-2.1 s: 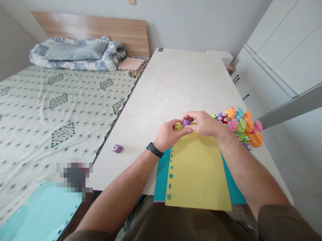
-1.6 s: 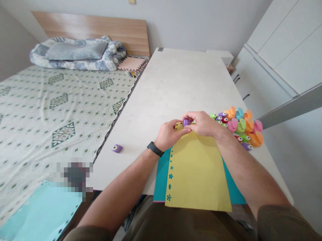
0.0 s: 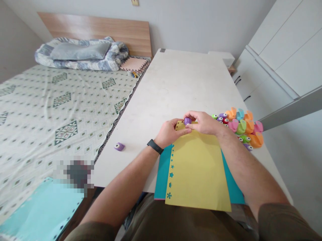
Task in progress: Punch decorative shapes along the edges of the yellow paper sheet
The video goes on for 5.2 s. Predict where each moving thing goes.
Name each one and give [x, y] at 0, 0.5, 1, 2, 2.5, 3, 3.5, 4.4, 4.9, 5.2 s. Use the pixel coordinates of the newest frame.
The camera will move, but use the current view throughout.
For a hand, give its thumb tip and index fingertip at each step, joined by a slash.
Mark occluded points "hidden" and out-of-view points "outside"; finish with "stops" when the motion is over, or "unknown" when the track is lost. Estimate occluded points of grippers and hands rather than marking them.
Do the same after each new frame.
small purple craft punch: [187, 121] [192, 114] [195, 112] [197, 109] [197, 113] [198, 112] [198, 113] [205, 103] [202, 105] [203, 107]
left hand: [192, 130]/[187, 124] [186, 124]/[181, 131] [186, 125]/[180, 133] stops
right hand: [188, 126]/[184, 121] [190, 119]/[189, 115] [196, 107]/[193, 113] [198, 104]/[198, 110] [193, 111]/[198, 112] [194, 108]/[200, 111] [194, 109]/[200, 111] [207, 98]/[204, 105] [203, 100]/[206, 107] [201, 103]/[206, 108]

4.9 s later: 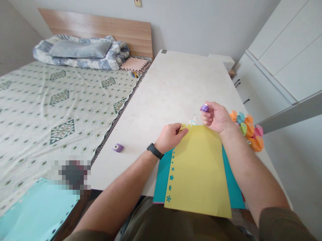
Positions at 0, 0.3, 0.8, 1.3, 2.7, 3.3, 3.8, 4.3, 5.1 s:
yellow paper sheet: [198, 170] [198, 170] [198, 170] [198, 170] [197, 170] [197, 170] [195, 180] [197, 167] [196, 176]
small purple craft punch: [204, 108] [205, 110] [206, 107] [206, 107] [207, 110] [210, 114] stops
small purple craft punch: [118, 147] [118, 147] [118, 147] [118, 147] [118, 147] [118, 147] [118, 147] [115, 151] [171, 114]
right hand: [205, 103]/[207, 110] [203, 106]/[207, 111] [207, 102]/[209, 109] [206, 101]/[209, 109] [207, 112]/[207, 110] [210, 115]/[210, 114] [169, 121]/[168, 116] [109, 152]/[113, 147] [168, 120]/[174, 114]

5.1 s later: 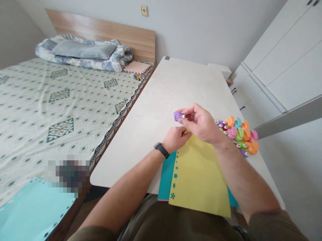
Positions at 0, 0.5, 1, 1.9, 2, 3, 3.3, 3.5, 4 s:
yellow paper sheet: [199, 174] [204, 167] stops
small purple craft punch: [178, 116] [201, 120] [201, 123] [200, 122] [200, 122] [199, 126] stops
right hand: [179, 120]/[183, 116] [201, 127]/[199, 118] [200, 129]/[199, 122] [200, 128]/[199, 121] [200, 128]/[199, 121] [199, 132]/[195, 124] [201, 134]/[194, 124] [201, 132]/[194, 124] [200, 132]/[196, 126]

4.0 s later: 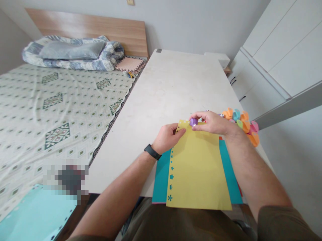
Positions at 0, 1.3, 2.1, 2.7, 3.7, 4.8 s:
small purple craft punch: [193, 122] [193, 123] [191, 124] [191, 123] [197, 114] [195, 118]
left hand: [186, 130]/[185, 134] [186, 130]/[181, 136] [196, 131]/[188, 125] [195, 131]/[189, 124] [188, 126]/[182, 134] [192, 134]/[196, 132]
right hand: [193, 129]/[189, 123] [191, 129]/[189, 125] [193, 129]/[188, 127] [192, 128]/[188, 126] [197, 115]/[193, 115] [194, 113]/[191, 120]

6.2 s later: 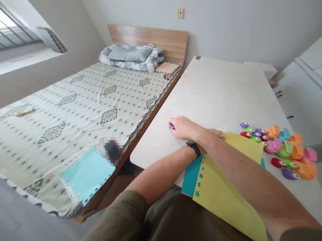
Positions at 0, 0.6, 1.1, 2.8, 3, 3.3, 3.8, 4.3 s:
small purple craft punch: [172, 126] [167, 127] [172, 127] [172, 127] [169, 128] [170, 126] [173, 123] [216, 108]
right hand: [173, 129]/[171, 128] [164, 129]/[167, 128] [214, 121]/[212, 111] [173, 129]/[173, 122] [169, 129]/[168, 126] [169, 128]/[170, 127] [172, 125]/[172, 124] [214, 112]/[216, 107]

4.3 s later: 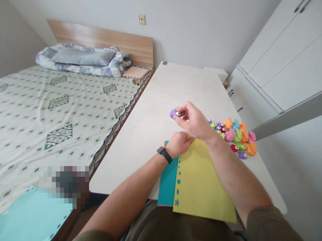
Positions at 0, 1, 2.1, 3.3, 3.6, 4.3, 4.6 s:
yellow paper sheet: [203, 174] [206, 168] stops
small purple craft punch: [175, 114] [206, 124] [205, 124] [205, 124] [204, 126] stops
right hand: [174, 117]/[176, 112] [205, 130]/[202, 121] [204, 129]/[199, 121] [204, 129]/[199, 121] [204, 132]/[198, 124] [203, 132]/[198, 126] [202, 133]/[199, 127]

